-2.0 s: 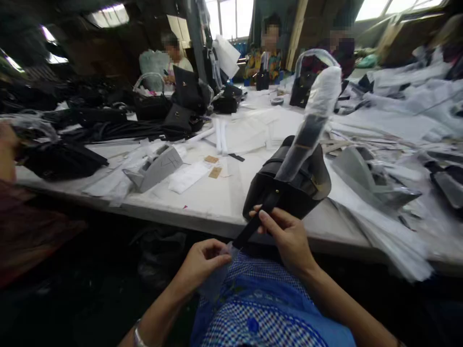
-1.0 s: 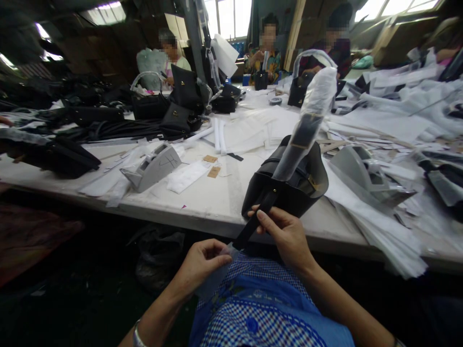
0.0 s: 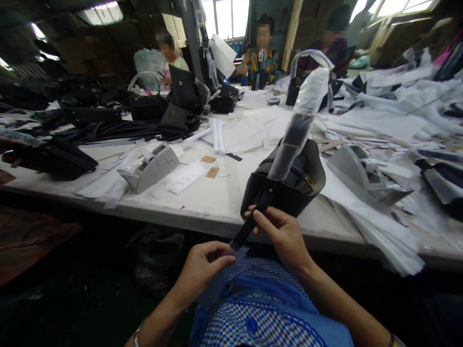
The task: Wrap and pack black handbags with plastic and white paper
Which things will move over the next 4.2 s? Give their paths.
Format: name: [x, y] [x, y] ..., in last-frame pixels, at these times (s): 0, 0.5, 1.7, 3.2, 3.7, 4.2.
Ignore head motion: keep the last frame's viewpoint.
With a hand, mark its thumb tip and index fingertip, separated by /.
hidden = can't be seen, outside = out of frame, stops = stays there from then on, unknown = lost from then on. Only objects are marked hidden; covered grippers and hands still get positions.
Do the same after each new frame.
clear plastic strap sleeve: [221, 273] [246, 239] [256, 213] hidden hidden hidden
left hand: [235, 257]/[236, 253] [256, 220]/[257, 221] [249, 228]/[262, 215] unknown
right hand: [255, 212]/[248, 209] [263, 213]/[261, 229] [263, 201]/[260, 221] unknown

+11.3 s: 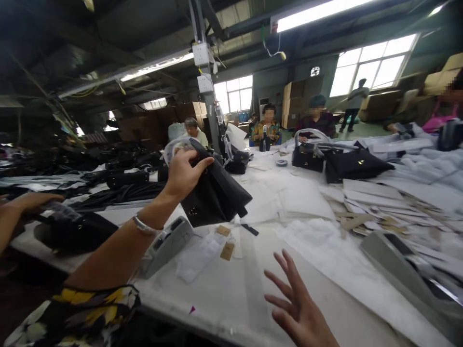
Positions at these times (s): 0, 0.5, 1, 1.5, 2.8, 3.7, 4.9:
black handbag with wrapped handle: [213, 191] [286, 280] [299, 279] [280, 268] [276, 265] stops
clear plastic strap sleeve: hidden hidden hidden hidden [224, 270] [230, 299] outside
left hand: [212, 160]/[205, 164] [302, 245]/[297, 234] [317, 291]/[332, 292] [280, 293]/[287, 279] [220, 276]/[219, 272] [233, 299]/[233, 296] outside
right hand: [277, 305]/[286, 252] [340, 332]/[317, 287] outside/[314, 298] [300, 337]/[297, 314] [287, 342]/[278, 333] [286, 331]/[276, 324] [282, 336]/[275, 335]

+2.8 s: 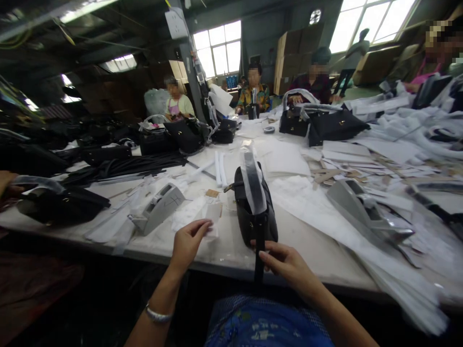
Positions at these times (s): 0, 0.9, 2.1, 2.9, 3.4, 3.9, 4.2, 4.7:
clear plastic strap sleeve: [212, 218] [217, 235] [236, 288] [236, 288] [257, 257] [256, 251] stops
left hand: [208, 222]/[208, 220] [219, 234]/[220, 233] [238, 289]/[236, 283] [239, 279]/[240, 274] [257, 236]/[258, 234] [257, 244]/[256, 240] [256, 251]/[256, 240] [254, 270]/[264, 257]
right hand: [259, 253]/[254, 252] [259, 247]/[253, 247] [255, 249]/[251, 251] [251, 252]/[256, 270] [268, 235]/[264, 242] [258, 230]/[262, 240] [258, 229]/[261, 243] [257, 234]/[260, 251]

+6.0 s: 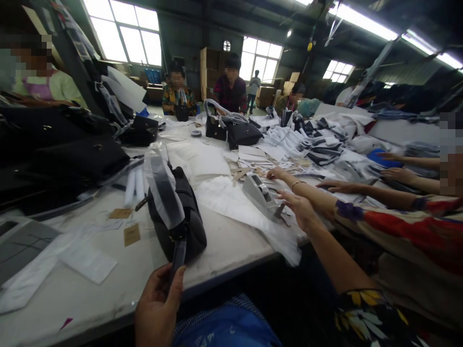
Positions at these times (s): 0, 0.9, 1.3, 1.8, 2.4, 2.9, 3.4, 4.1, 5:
black handbag with wrapped handle: [176, 217] [173, 219] [171, 218] [171, 216] [169, 217] [170, 219] [175, 219] [163, 240] [177, 222]
left hand: [185, 270]/[175, 264] [182, 270]/[178, 261] [180, 273]/[179, 265] [178, 269]/[184, 276] [176, 272]/[182, 281] [181, 269]/[188, 275] [182, 266]/[192, 272] [142, 278]/[111, 258] [83, 259]/[67, 259]
right hand: [282, 191]/[278, 197] [194, 261]/[195, 269] [177, 257]/[186, 269] [177, 259]/[175, 264] [177, 259]/[174, 266] [182, 294]/[165, 268] [193, 215]/[189, 215] [124, 109]/[148, 132] [147, 273]/[157, 277]

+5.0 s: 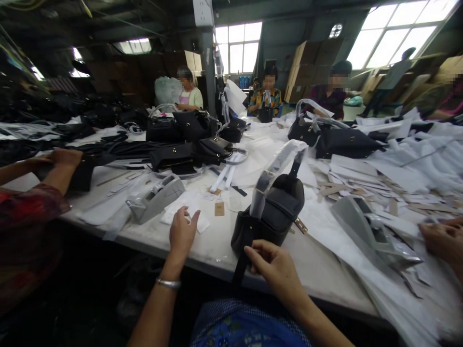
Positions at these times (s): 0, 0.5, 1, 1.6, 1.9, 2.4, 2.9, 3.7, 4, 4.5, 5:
clear plastic strap sleeve: [197, 220] [189, 216] [191, 208] [186, 212] [185, 212] [193, 230] [191, 226] [214, 273] [211, 287] [211, 293] [235, 267]
left hand: [199, 213]/[191, 208] [181, 209]/[175, 196] [195, 214]/[195, 216] [182, 207]/[187, 204] [181, 198]/[184, 198] [196, 217]/[198, 218] [192, 209]/[194, 210] [218, 278]/[212, 271] [213, 292]/[209, 285] [213, 292]/[212, 285] [242, 246]/[242, 245]
right hand: [244, 247]/[245, 254] [246, 250]/[248, 257] [247, 250]/[248, 259] [247, 250]/[249, 259] [247, 250]/[250, 258] [239, 254]/[232, 247] [239, 257]/[229, 255] [240, 257]/[240, 274] [238, 248]/[237, 263] [234, 249]/[235, 265] [249, 248]/[244, 261]

